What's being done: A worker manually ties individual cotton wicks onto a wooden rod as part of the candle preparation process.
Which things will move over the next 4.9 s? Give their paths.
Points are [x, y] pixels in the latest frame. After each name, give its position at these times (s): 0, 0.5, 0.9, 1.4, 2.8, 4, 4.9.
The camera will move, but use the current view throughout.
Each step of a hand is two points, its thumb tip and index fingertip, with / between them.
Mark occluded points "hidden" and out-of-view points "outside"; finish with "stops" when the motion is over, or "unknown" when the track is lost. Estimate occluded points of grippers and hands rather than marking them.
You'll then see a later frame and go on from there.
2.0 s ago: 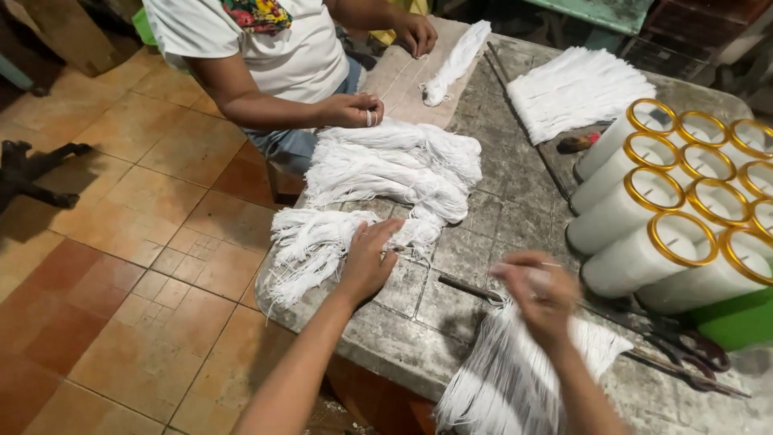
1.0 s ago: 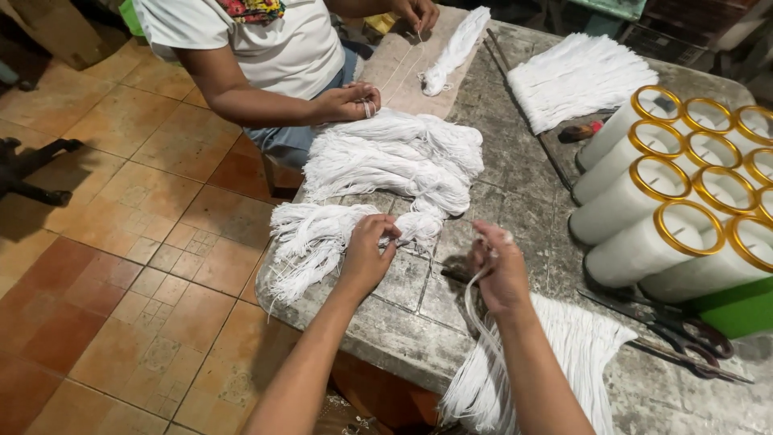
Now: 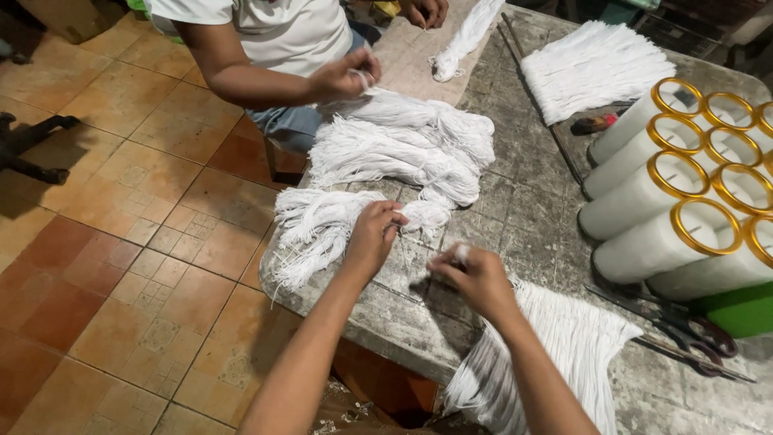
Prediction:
small looped bunch of white cotton wicks: [461, 256] [547, 278] [559, 296] [471, 285] [445, 283] [482, 278] [475, 270]
left hand: [394, 228]/[405, 227] [484, 253]/[507, 252] [403, 272]/[410, 262] [408, 286]/[402, 283] [361, 303]/[352, 306] [436, 286]/[451, 265] [423, 296]/[423, 301]
right hand: [431, 274]/[434, 268] [502, 282]/[505, 272] [536, 301]/[543, 297] [440, 302]/[445, 290] [406, 315]/[412, 287] [442, 284]/[443, 274] [441, 282]/[439, 272]

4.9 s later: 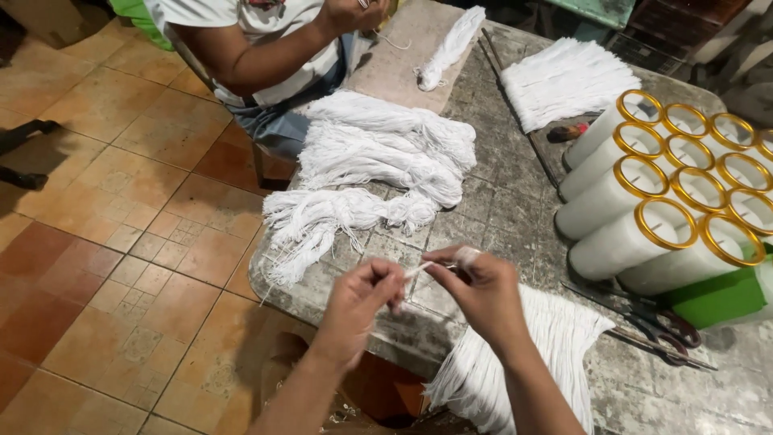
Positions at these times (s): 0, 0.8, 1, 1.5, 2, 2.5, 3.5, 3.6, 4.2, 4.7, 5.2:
small looped bunch of white cotton wicks: [457, 260] [501, 285] [491, 291] [485, 292] [463, 303] [474, 303] [465, 289] [462, 287] [479, 295] [450, 292] [438, 272]
left hand: [408, 284]/[408, 290] [465, 329]/[462, 332] [461, 293]/[457, 292] [455, 287]/[456, 283] [438, 279]/[438, 286] [427, 273]/[427, 284] [444, 272]/[453, 273] [448, 280]/[457, 277] [434, 281]/[439, 267] [390, 236]/[395, 208] [390, 233]/[393, 217]
right hand: [425, 273]/[424, 263] [469, 280]/[471, 279] [463, 289]/[465, 285] [465, 289]/[460, 291] [464, 288]/[455, 299] [461, 291]/[450, 289] [456, 293]/[440, 273] [476, 277]/[453, 260] [523, 261]/[521, 267] [461, 239]/[450, 230] [442, 219]/[425, 214]

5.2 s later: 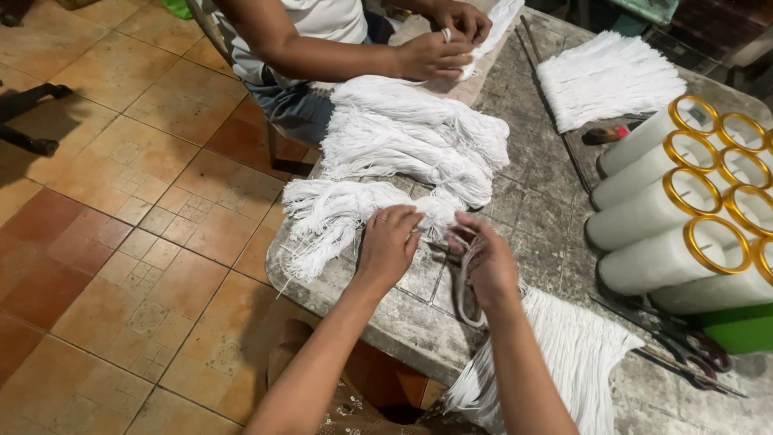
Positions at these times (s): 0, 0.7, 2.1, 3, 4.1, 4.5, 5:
small looped bunch of white cotton wicks: [469, 280] [472, 297] [474, 285] [474, 278] [580, 350] [590, 350] [625, 316]
knotted bundle of white cotton wicks: [350, 209] [350, 209] [350, 209] [350, 209] [360, 222] stops
left hand: [417, 233]/[422, 216] [463, 266]/[463, 253] [419, 234]/[429, 217] [422, 230]/[428, 207] [441, 258]/[448, 247] [512, 286]/[543, 283] [419, 291]/[435, 281]
right hand: [477, 225]/[458, 217] [498, 250]/[479, 238] [475, 220]/[461, 236] [461, 217]/[465, 217] [529, 361]/[536, 369] [543, 355]/[559, 344] [603, 291]/[610, 287]

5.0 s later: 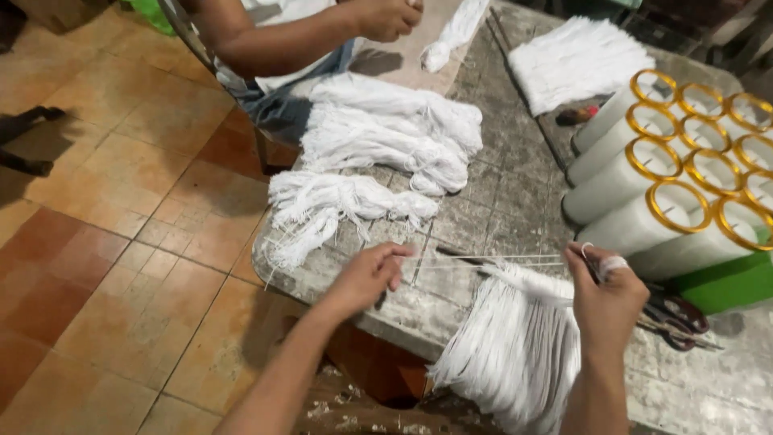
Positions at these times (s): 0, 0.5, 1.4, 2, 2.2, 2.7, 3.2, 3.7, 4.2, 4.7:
small looped bunch of white cotton wicks: [586, 268] [480, 272] [458, 271] [449, 263] [465, 255] [471, 272] [466, 274] [561, 266] [563, 266] [563, 287]
left hand: [395, 261]/[411, 253] [385, 272]/[382, 268] [370, 280]/[363, 276] [394, 251]/[398, 241] [419, 271]/[434, 249] [436, 269]/[435, 265] [427, 260]/[429, 265] [389, 273]/[401, 277] [357, 250]/[362, 245] [358, 232]/[364, 227]
right hand: [569, 250]/[575, 246] [440, 265]/[436, 264] [399, 275]/[406, 271] [407, 276]/[408, 275] [440, 255]/[441, 260] [441, 276]/[440, 265] [432, 280]/[431, 270] [544, 234]/[545, 253] [569, 234]/[570, 240] [650, 260]/[633, 273]

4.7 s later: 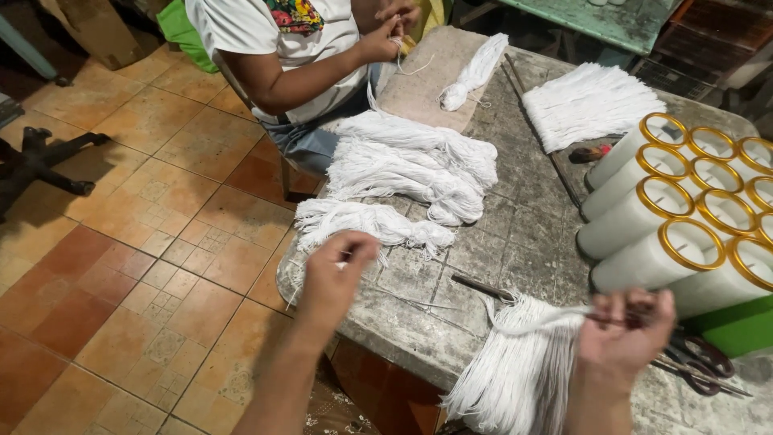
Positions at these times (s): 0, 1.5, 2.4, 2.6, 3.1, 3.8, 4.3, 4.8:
small looped bunch of white cotton wicks: [574, 317] [498, 307] [518, 297] [508, 296] [503, 302] [481, 299] [484, 302] [492, 303]
left hand: [378, 254]/[384, 250] [460, 306]/[463, 294] [473, 289]/[470, 292] [470, 292]/[468, 289] [472, 305]/[465, 294] [450, 286]/[438, 281] [444, 280]/[437, 275] [437, 285]/[438, 279]
right hand: [658, 292]/[641, 304] [475, 314]/[477, 301] [483, 302]/[494, 289] [484, 305]/[493, 288] [480, 301]/[486, 290] [465, 294]/[461, 304] [458, 301]/[460, 305] [466, 302]/[466, 309]

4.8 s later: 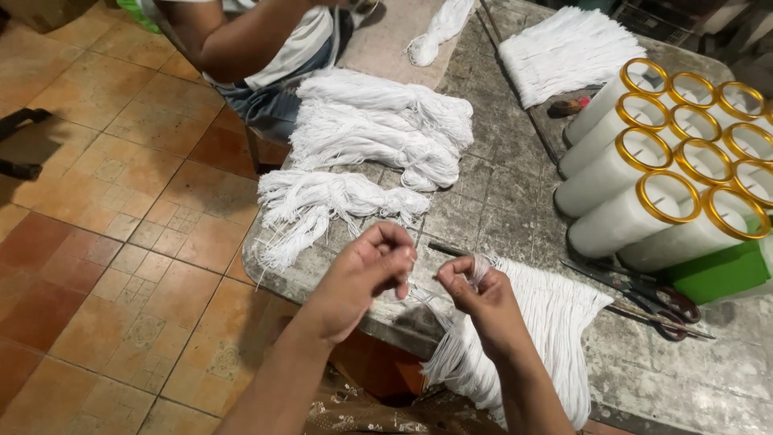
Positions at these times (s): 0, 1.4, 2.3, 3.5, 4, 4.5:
small looped bunch of white cotton wicks: [471, 275] [472, 281] [429, 215] [507, 259] [528, 270] [537, 271]
left hand: [411, 261]/[412, 255] [452, 311]/[451, 304] [377, 221]/[391, 205] [408, 279]/[422, 281] [386, 266]/[390, 268] [367, 298]/[367, 286]
right hand: [443, 277]/[443, 283] [505, 245]/[480, 231] [411, 222]/[417, 219] [498, 256]/[498, 248] [524, 260]/[525, 253] [528, 262]/[531, 255]

